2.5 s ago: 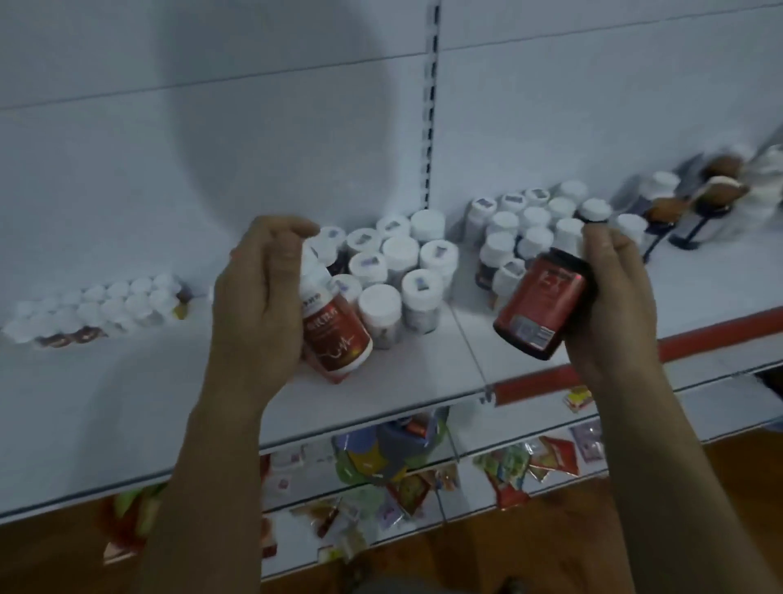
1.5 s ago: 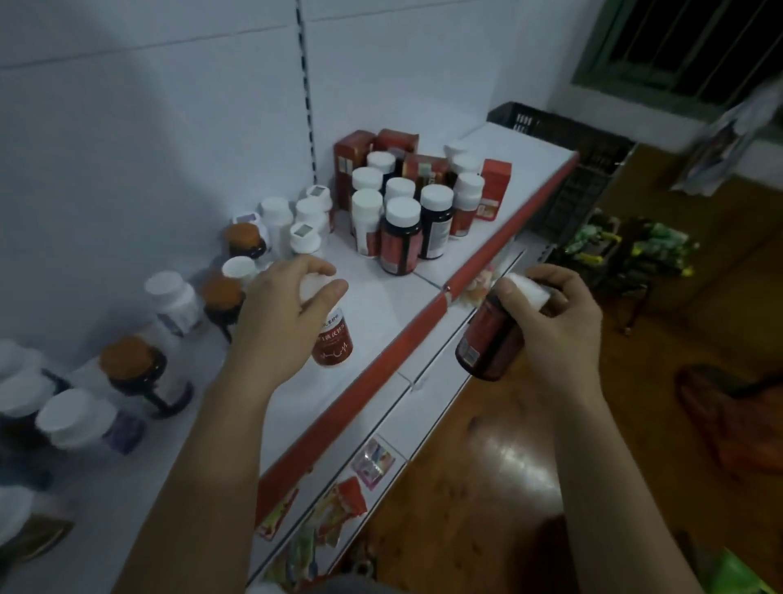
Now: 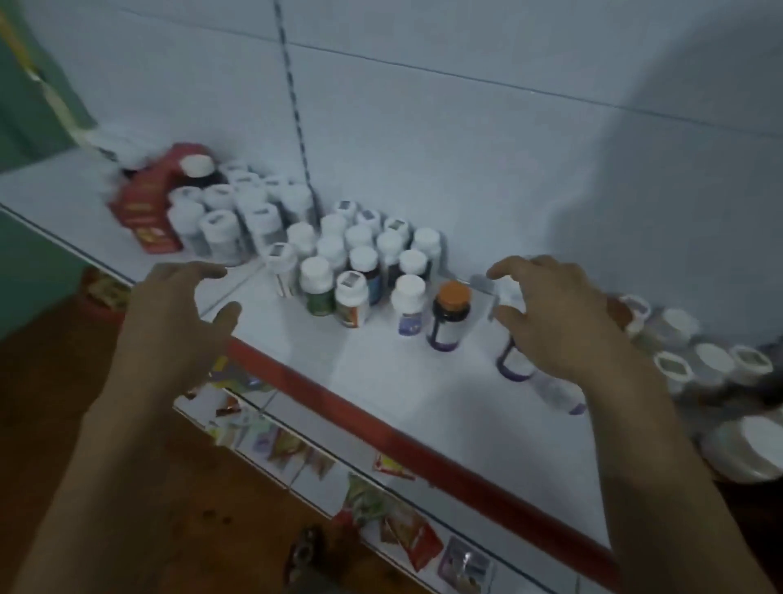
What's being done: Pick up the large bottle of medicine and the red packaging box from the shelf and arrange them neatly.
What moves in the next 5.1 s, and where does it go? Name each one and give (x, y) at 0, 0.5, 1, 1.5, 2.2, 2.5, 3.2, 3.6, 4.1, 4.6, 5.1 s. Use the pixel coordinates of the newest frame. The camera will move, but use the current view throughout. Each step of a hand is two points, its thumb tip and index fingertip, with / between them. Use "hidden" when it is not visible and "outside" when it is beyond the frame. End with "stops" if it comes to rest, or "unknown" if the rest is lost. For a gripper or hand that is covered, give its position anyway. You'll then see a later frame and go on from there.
white bottle with red and white label: hidden (78, 173) (93, 188) (25, 181) (305, 167) (525, 249) outside outside outside outside outside
red medicine box: (152, 228) (152, 228) (147, 200) (142, 216) (472, 224) outside outside outside outside outside outside
left hand: (237, 306)/(223, 275) (111, 223)/(100, 199) (112, 188)/(104, 167) (36, 169)/(22, 146) (322, 141)/(332, 122) (551, 226)/(567, 197) outside outside outside outside (501, 353)/(453, 312)
right hand: (498, 302)/(492, 272) (225, 209)/(229, 196) (127, 225)/(132, 197) (115, 222)/(122, 182) (457, 190)/(523, 168) outside unknown

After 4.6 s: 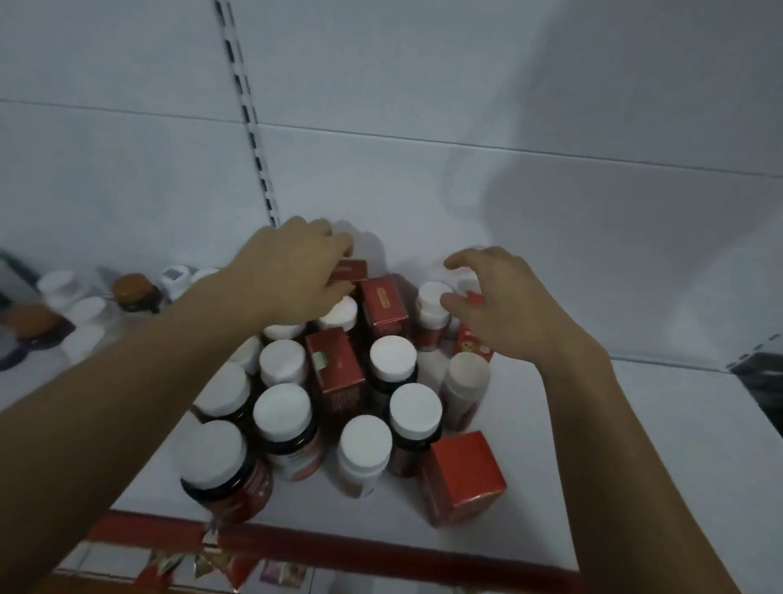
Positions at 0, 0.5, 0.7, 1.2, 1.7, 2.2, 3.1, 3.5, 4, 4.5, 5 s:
large dark bottle with pink and white label: outside outside outside outside outside outside outside outside outside (4, 418) (492, 314)
red medicine box: outside outside outside outside outside outside outside outside outside outside (616, 460)
left hand: (352, 282)/(346, 250) outside outside outside outside outside outside outside outside outside/(80, 276) (538, 282)/(535, 216)
right hand: (444, 294)/(445, 264) (132, 340)/(151, 289) outside outside outside outside outside outside outside outside (617, 484)/(691, 478)

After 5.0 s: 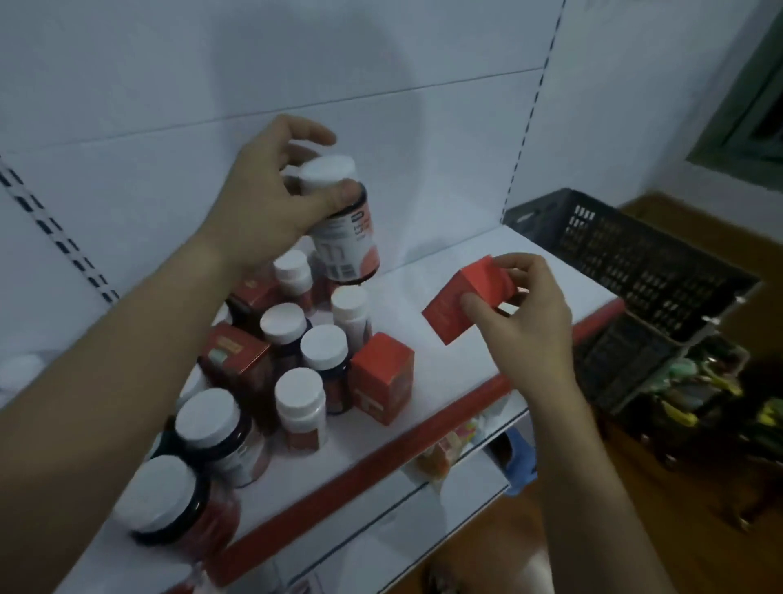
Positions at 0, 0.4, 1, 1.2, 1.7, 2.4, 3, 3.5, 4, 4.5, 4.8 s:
large dark bottle with pink and white label: (340, 223) (366, 286) (340, 282) stops
red medicine box: (467, 299) (419, 280) (395, 272) stops
left hand: (357, 184)/(332, 144) (368, 277)/(370, 254) (216, 300)/(190, 268) outside unknown
right hand: (466, 293)/(494, 264) (420, 275)/(420, 250) (339, 271)/(325, 247) (203, 325)/(189, 293) unknown

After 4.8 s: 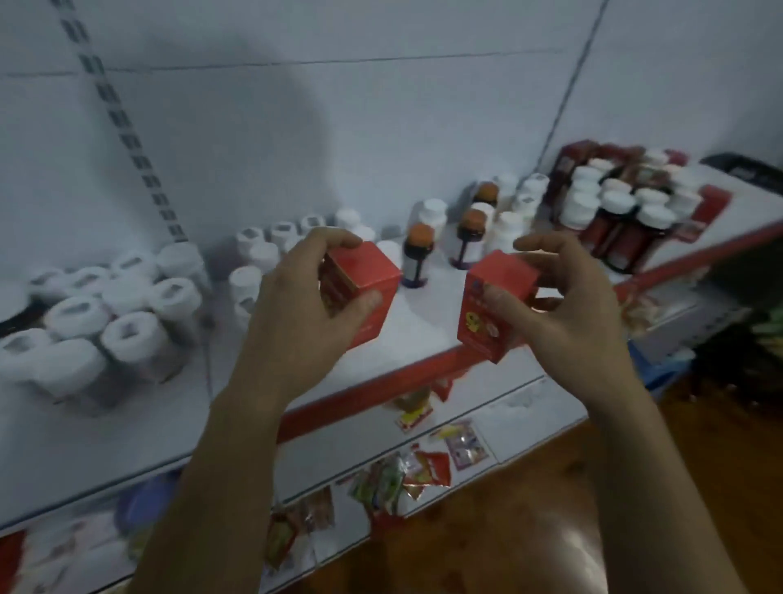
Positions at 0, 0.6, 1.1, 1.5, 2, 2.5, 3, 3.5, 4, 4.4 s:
red medicine box: (495, 305) outside outside outside (725, 172) stops
red medicine box: (358, 291) (751, 286) outside (769, 155) (716, 159) (749, 146) hidden hidden hidden hidden
left hand: (378, 296)/(362, 246) (766, 294)/(779, 256) outside (771, 156)/(774, 132) (704, 167)/(697, 148) (751, 154)/(708, 144) (643, 290)/(606, 265) outside outside outside
right hand: (488, 286)/(515, 247) outside outside outside (750, 166)/(751, 155) (756, 176)/(750, 166) (688, 244)/(675, 232) (492, 408)/(451, 390) (108, 466)/(59, 451) (60, 344)/(42, 326)

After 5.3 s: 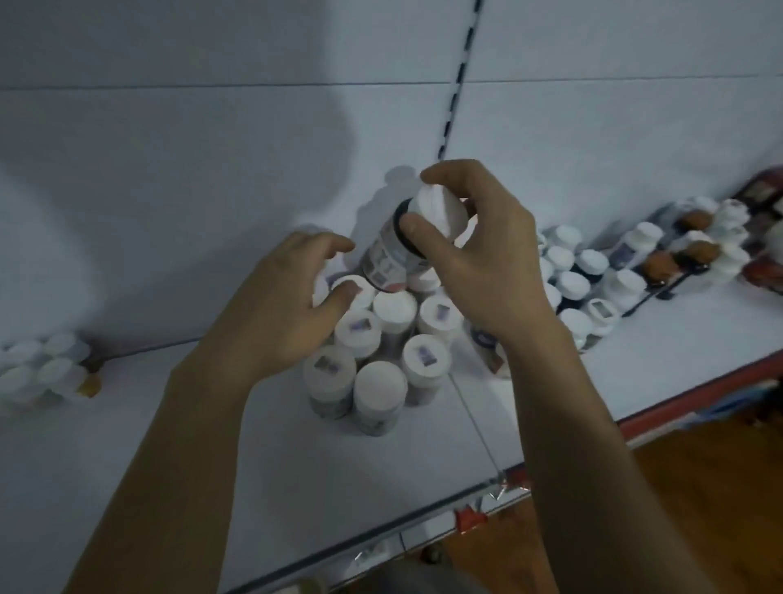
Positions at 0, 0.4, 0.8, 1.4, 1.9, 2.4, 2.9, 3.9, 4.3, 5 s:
large dark bottle with pink and white label: (412, 239) (730, 278) (781, 290) outside outside outside outside outside outside hidden
small white bottle with orange and green label: (722, 243) (722, 243) (722, 243) (722, 243) (722, 243) (759, 206) (736, 198) (738, 207) (741, 215) (442, 288)
small white bottle with orange and green label: hidden hidden (745, 210) (745, 210) hidden hidden hidden hidden outside (631, 219)
left hand: (352, 280)/(350, 243) (564, 301)/(555, 251) (707, 282)/(697, 254) (662, 290)/(666, 258) (700, 231)/(699, 212) (781, 224)/(767, 171) (771, 206)/(762, 162) (775, 219)/(771, 168) (780, 225)/(771, 179) (466, 306)/(448, 235)
right hand: (412, 213)/(430, 178) (739, 236)/outside outside (724, 265)/(720, 241) (769, 211)/(766, 187) outside (754, 205)/(719, 207) (747, 250)/(705, 228) (771, 203)/(775, 170) (591, 206)/(579, 195)

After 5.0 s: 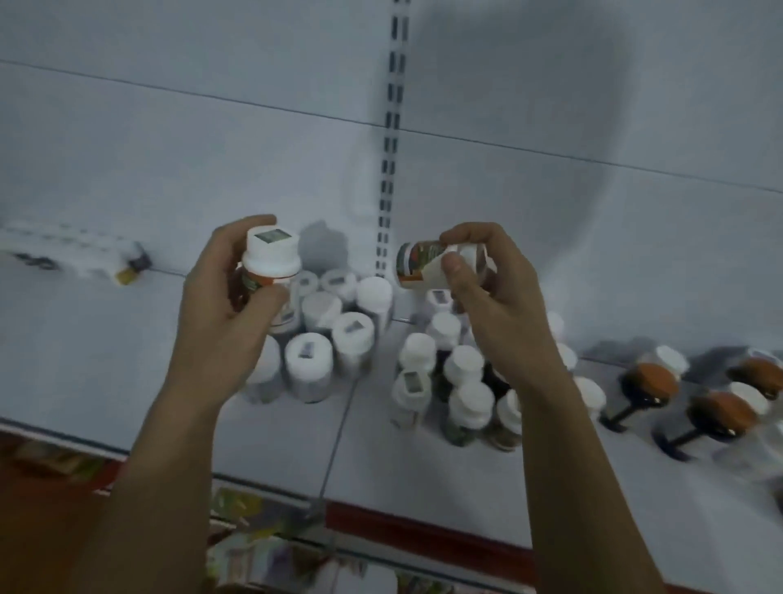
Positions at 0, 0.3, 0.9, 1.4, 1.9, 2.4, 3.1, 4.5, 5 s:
small white bottle with orange and green label: (268, 269) (70, 288) (76, 290) (74, 290) (92, 293) (129, 286) (127, 278) stops
small white bottle with orange and green label: (438, 265) (201, 266) (147, 266) (147, 258) (143, 252) stops
left hand: (272, 288)/(274, 225) (59, 299)/(64, 244) (79, 302)/(61, 270) (76, 303)/(55, 270) (86, 304)/(71, 272) (89, 323)/(100, 288) (86, 326)/(102, 311) (147, 292)/(159, 277) (327, 314)/(341, 288)
right hand: (452, 256)/(446, 243) (209, 253)/(204, 233) (159, 269)/(143, 252) (151, 268)/(139, 240) (125, 274)/(120, 243) (123, 283)/(109, 264) (124, 274)/(106, 260) (181, 294)/(180, 271) (522, 369)/(521, 341)

